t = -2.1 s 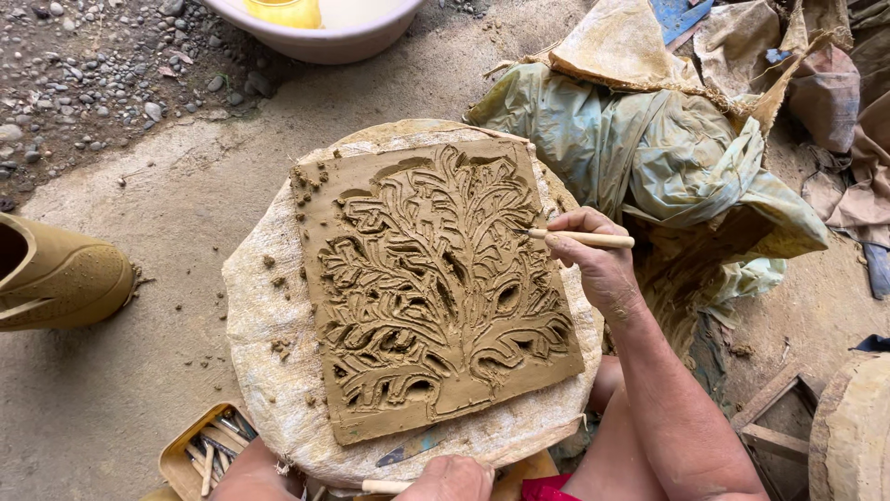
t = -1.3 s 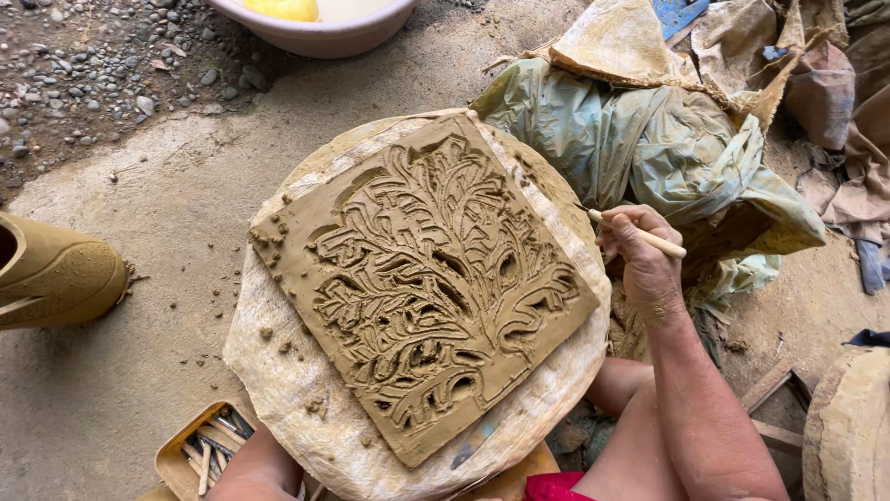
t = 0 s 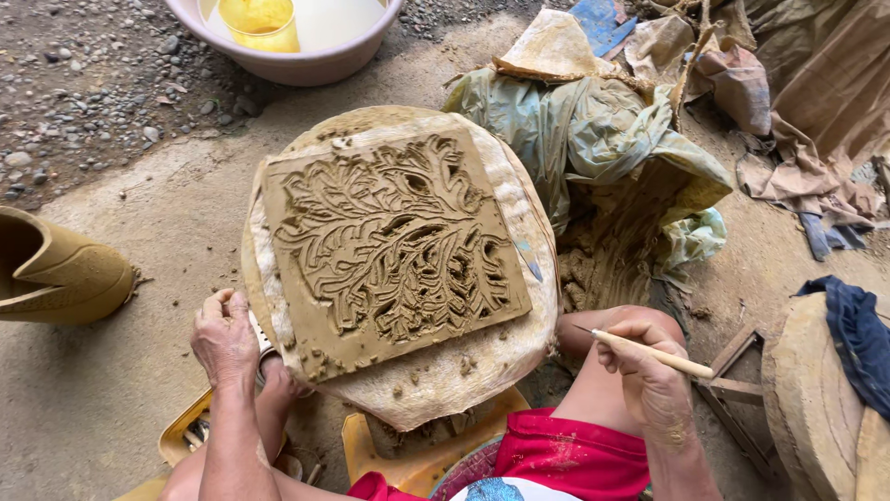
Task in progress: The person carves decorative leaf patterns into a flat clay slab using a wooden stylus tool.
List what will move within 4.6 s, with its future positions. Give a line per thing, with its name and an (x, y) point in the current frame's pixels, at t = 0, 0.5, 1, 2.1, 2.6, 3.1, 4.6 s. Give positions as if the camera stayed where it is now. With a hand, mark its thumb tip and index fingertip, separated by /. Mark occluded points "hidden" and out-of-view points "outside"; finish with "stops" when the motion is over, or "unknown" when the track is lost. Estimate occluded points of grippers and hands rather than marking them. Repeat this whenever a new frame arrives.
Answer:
wooden carving stylus with metal tip: (648, 352) (575, 334) (499, 298) (512, 295) (502, 300) stops
carved clay slab on cloth-covered turntable: (396, 250) (395, 254) (387, 259) (384, 259) (380, 271) stops
left hand: (239, 298)/(232, 296) (270, 311)/(257, 316) (278, 370)/(240, 361) (232, 314)/(227, 291) (245, 336)/(214, 340) (246, 343)/(202, 336) (247, 347)/(202, 341)
right hand: (621, 343)/(613, 335) (552, 327)/(545, 321) (474, 297)/(474, 288) (489, 291)/(489, 289) (483, 292)/(484, 293) (478, 291)/(480, 288) (477, 292)/(478, 295)

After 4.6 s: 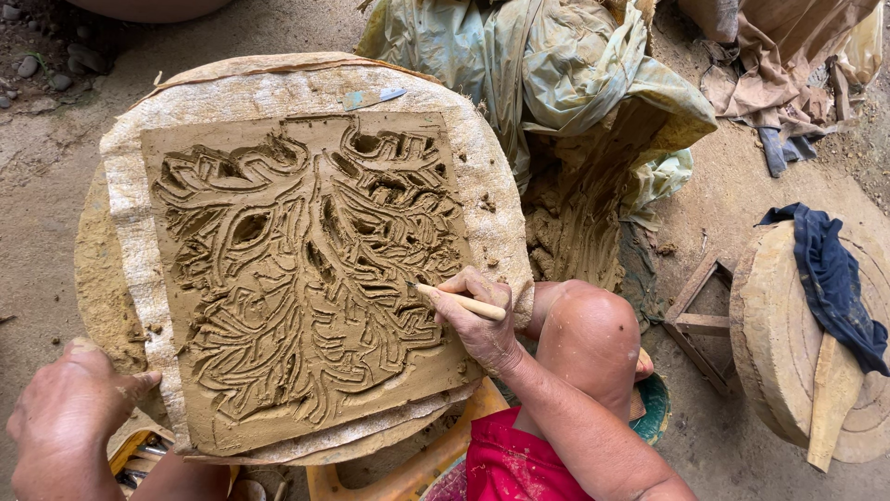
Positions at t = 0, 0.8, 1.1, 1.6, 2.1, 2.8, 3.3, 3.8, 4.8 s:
wooden carving stylus with metal tip: (460, 301) (461, 316) (461, 319) (475, 316) (426, 250) (359, 272) (353, 273) (351, 271) (366, 250)
carved clay slab on cloth-covered turntable: (311, 276) (309, 273) (308, 274) (310, 273) (323, 268) (316, 257) stops
left hand: (163, 384)/(100, 389) (168, 386)/(119, 396) (172, 387)/(122, 393) (177, 385)/(115, 390) (142, 353)/(92, 343) (143, 362)/(86, 307) (145, 365)/(89, 304) stops
right hand: (433, 292)/(435, 294) (434, 302)/(439, 309) (432, 304)/(441, 314) (449, 299)/(449, 311) (404, 276)/(394, 233) (378, 291)/(329, 237) (365, 301)/(321, 241) (366, 293)/(326, 237) (374, 275)/(347, 214)

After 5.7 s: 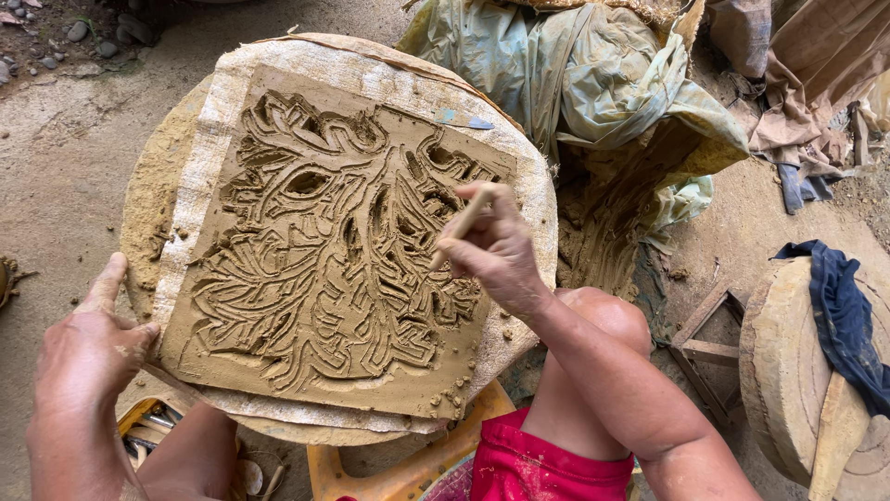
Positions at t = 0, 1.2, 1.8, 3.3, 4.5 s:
wooden carving stylus with metal tip: (460, 228) (472, 269) (470, 261) (496, 301) (484, 292)
carved clay slab on cloth-covered turntable: (346, 248) (345, 248) (345, 246) (353, 253) (341, 270)
left hand: (157, 334)/(114, 265) (159, 345)/(101, 269) (160, 348)/(107, 265) (153, 299)/(144, 301) (418, 474)/(410, 461)
right hand: (450, 237)/(460, 199) (454, 267)/(458, 265) (453, 259)/(458, 261) (477, 308)/(486, 313) (462, 284)/(472, 300)

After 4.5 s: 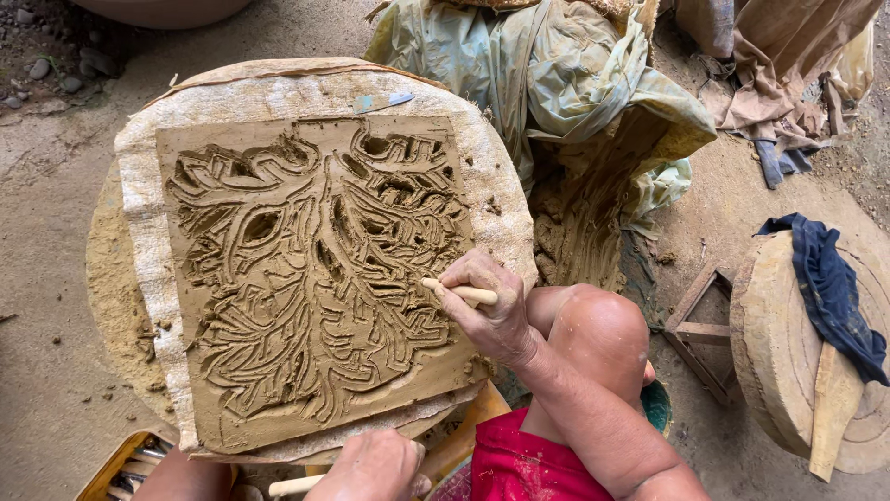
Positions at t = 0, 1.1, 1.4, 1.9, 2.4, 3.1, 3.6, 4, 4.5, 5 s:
wooden carving stylus with metal tip: (460, 291) (441, 286) (448, 286) (471, 351) (486, 369) (519, 272) (502, 267) (487, 278) (437, 301) (431, 308)
wooden-handled carving tool: (298, 486) (335, 479) (341, 478) (310, 441) (300, 459) hidden hidden hidden hidden hidden
carved clay slab on cloth-covered turntable: (320, 278) (314, 270) (311, 269) (310, 267) (310, 267) (307, 264) (314, 272) (325, 260) (312, 261) (318, 261)
left hand: (413, 477)/(405, 464) (431, 454)/(434, 440) (439, 448)/(436, 440) (424, 399)/(408, 367) (416, 405)/(410, 399) (141, 401)/(123, 408) (92, 376)/(71, 361) (177, 417)/(134, 412) (188, 387)/(84, 336) (192, 381)/(109, 317)
right hand: (437, 284)/(449, 300) (425, 281)/(441, 290) (429, 283)/(448, 299) (460, 379)/(455, 366) (485, 402)/(472, 385) (498, 265)/(503, 263) (477, 277)/(482, 266) (465, 289)/(473, 274) (424, 317)/(425, 305) (422, 309)/(430, 307)

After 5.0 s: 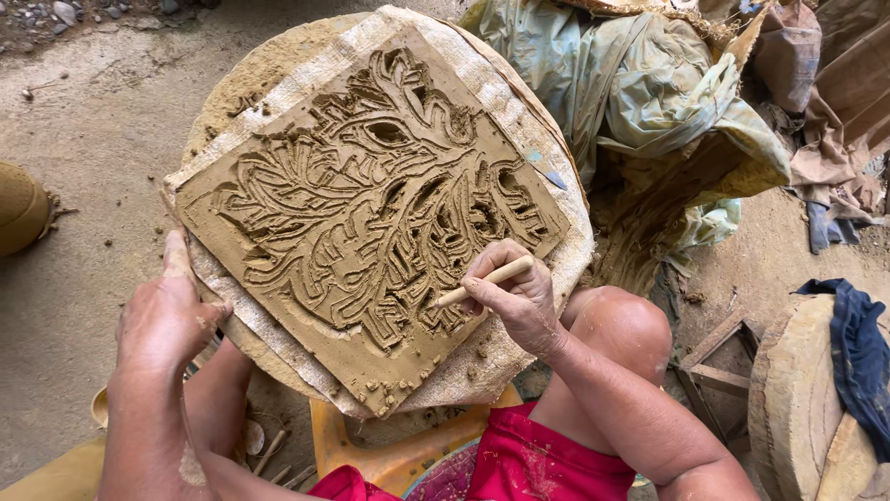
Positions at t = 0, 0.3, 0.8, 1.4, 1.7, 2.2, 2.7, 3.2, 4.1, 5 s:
wooden carving stylus with metal tip: (481, 281) (473, 284) (465, 281) (461, 274) (460, 274) (441, 354) (434, 349) (433, 342) (481, 283) (534, 270)
wooden-handled carving tool: hidden hidden hidden hidden hidden hidden hidden hidden (286, 290) (335, 486)
carved clay slab on cloth-covered turntable: (375, 218) (372, 222) (370, 222) (370, 223) (368, 222) (375, 221) (374, 224) (372, 223) (383, 225) (343, 217)
left hand: (230, 311)/(165, 233) (228, 308)/(166, 226) (226, 306)/(161, 229) (226, 305)/(162, 226) (226, 306)/(162, 229) (228, 304)/(167, 225) (225, 304)/(166, 222) (224, 304)/(165, 222) (395, 290)/(412, 266) (440, 470)/(443, 452)
right hand: (472, 280)/(480, 279) (461, 282)/(468, 282) (453, 278)/(458, 280) (452, 270)/(460, 269) (452, 270)/(460, 269) (448, 373)/(462, 378) (446, 373)/(446, 372) (449, 378)/(456, 373) (471, 304)/(478, 290) (514, 272)/(520, 276)

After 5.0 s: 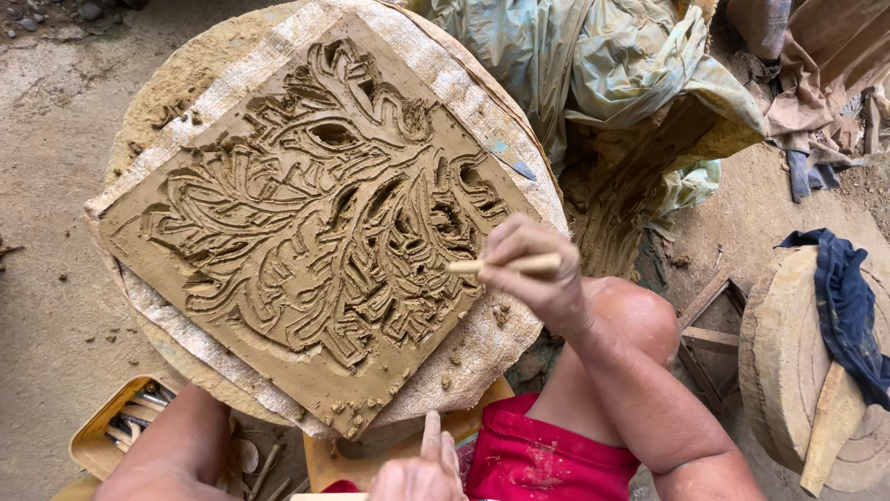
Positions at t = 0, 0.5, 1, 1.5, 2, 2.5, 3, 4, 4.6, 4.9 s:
wooden carving stylus with metal tip: (505, 264) (467, 305) (457, 309) (456, 312) (425, 313) (421, 309) (468, 304) (513, 303) (473, 333) (468, 329)
wooden-handled carving tool: (331, 497) (362, 477) (357, 478) (352, 484) (347, 492) (346, 495) (329, 499) hidden hidden hidden
carved clay slab on cloth-covered turntable: (313, 223) (328, 223) (329, 225) (329, 227) (334, 228) (339, 228) (342, 229) (356, 239) (354, 261) (355, 262)
left hand: (436, 470)/(439, 451) (446, 454)/(430, 433) (439, 447)/(423, 433) (427, 444)/(414, 426) (415, 441)/(401, 419) (421, 446)/(410, 433) (421, 459)/(412, 457) (262, 318)/(261, 305) (202, 377)/(188, 394) (205, 378)/(194, 388)
right hand: (484, 269)/(491, 272) (445, 305)/(462, 303) (426, 306)/(450, 310) (428, 309)/(453, 315) (402, 308)/(423, 311) (397, 305)/(420, 306) (443, 303)/(460, 318) (503, 318)/(506, 312) (455, 345)/(477, 342) (448, 344)/(476, 343)

